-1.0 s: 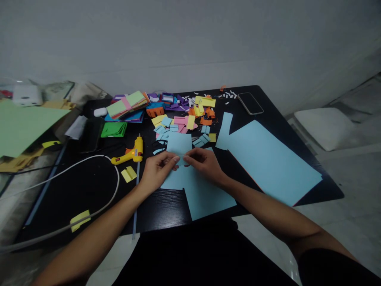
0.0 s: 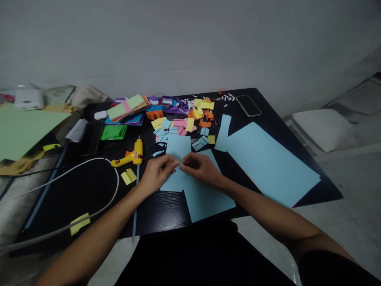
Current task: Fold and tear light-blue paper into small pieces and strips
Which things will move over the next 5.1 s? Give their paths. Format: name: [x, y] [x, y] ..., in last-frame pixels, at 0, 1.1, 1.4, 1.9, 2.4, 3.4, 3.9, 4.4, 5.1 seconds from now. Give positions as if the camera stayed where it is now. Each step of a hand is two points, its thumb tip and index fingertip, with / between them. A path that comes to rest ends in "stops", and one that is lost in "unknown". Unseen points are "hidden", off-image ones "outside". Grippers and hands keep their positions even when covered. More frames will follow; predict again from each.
left hand: [180, 163]/[179, 166] [176, 164]/[178, 163] [179, 165]/[177, 163] [179, 162]/[179, 164] [179, 162]/[178, 165] [175, 157]/[173, 156] [178, 167]/[177, 161] [179, 165]/[176, 161] [180, 161]/[172, 155]
right hand: [179, 168]/[182, 166] [184, 163]/[183, 162] [180, 166]/[185, 161] [180, 164]/[181, 164] [179, 165]/[182, 163] [178, 173]/[180, 165] [181, 168]/[181, 158] [180, 167]/[182, 162] [181, 163]/[188, 156]

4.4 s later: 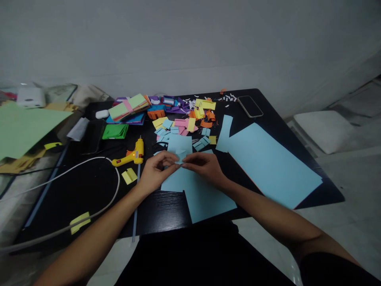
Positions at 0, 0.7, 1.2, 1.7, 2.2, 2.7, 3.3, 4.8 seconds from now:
right hand: [181, 167]/[183, 162] [182, 163]/[189, 156] [181, 166]/[181, 158] [181, 163]/[186, 161] [184, 162]/[184, 161] [182, 165]/[189, 156] [181, 164]/[182, 161] [182, 163]/[182, 161]

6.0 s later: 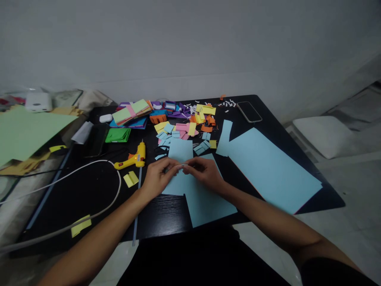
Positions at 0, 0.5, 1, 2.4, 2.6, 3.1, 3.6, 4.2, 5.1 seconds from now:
left hand: [182, 166]/[181, 168] [180, 165]/[180, 169] [182, 166]/[182, 170] [180, 165]/[179, 160] [180, 165]/[180, 161] [182, 168]/[182, 161] [184, 169]/[179, 176] stops

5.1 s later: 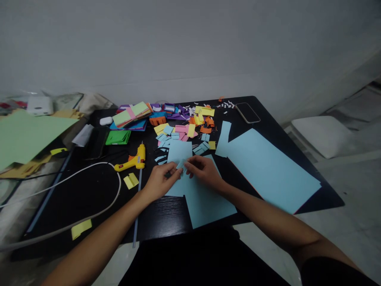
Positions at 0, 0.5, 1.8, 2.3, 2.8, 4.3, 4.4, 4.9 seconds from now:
yellow hot glue gun: [138, 159] [138, 159] [138, 159] [138, 159] [140, 156] [162, 170] stops
left hand: [182, 170]/[179, 178] [184, 173]/[181, 168] [181, 167]/[177, 170] [159, 159]/[163, 157] [135, 161]/[136, 153] [167, 173]/[159, 177] stops
right hand: [183, 164]/[185, 166] [182, 167]/[185, 168] [180, 173]/[183, 166] [186, 165]/[186, 157] [186, 164]/[188, 157] [186, 161]/[189, 159] [187, 160]/[190, 158] [188, 159]/[192, 156]

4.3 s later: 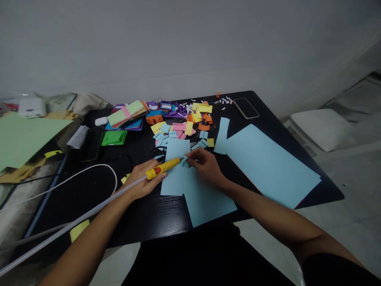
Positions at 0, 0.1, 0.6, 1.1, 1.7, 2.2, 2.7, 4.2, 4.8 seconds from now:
small folded light-blue paper piece: [185, 160] [185, 160] [185, 160] [187, 159] [181, 165] [180, 166] [182, 162] [187, 155] [189, 154]
yellow hot glue gun: [159, 170] [159, 170] [160, 171] [158, 165] [163, 161] [162, 162] [159, 159] [167, 168] [166, 168]
left hand: [165, 172]/[157, 177] [165, 173]/[157, 177] [167, 174]/[157, 179] [165, 167]/[162, 166] [179, 168]/[173, 166] [178, 168]/[170, 170] [171, 161]/[165, 160] [174, 170]/[165, 176] [172, 170]/[167, 172]
right hand: [184, 159]/[188, 157] [185, 159]/[189, 156] [186, 157]/[190, 154] [186, 161]/[185, 151] [180, 171]/[182, 164] [179, 170]/[180, 165] [182, 167]/[182, 160] [188, 153]/[187, 151] [189, 151]/[188, 150]

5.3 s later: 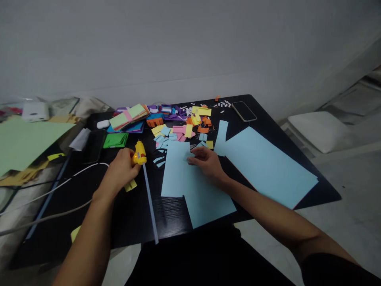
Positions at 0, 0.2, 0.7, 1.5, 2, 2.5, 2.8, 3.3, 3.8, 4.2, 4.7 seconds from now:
small folded light-blue paper piece: [189, 158] [187, 159] [180, 166] stops
left hand: [139, 163]/[136, 157] [136, 167]/[135, 159] [175, 170]/[173, 172] stops
right hand: [187, 159]/[192, 152] [186, 161]/[190, 153] [180, 172]/[183, 163] [179, 174]/[180, 165] [178, 176]/[180, 166] [178, 176]/[180, 168] [177, 175]/[182, 175] stops

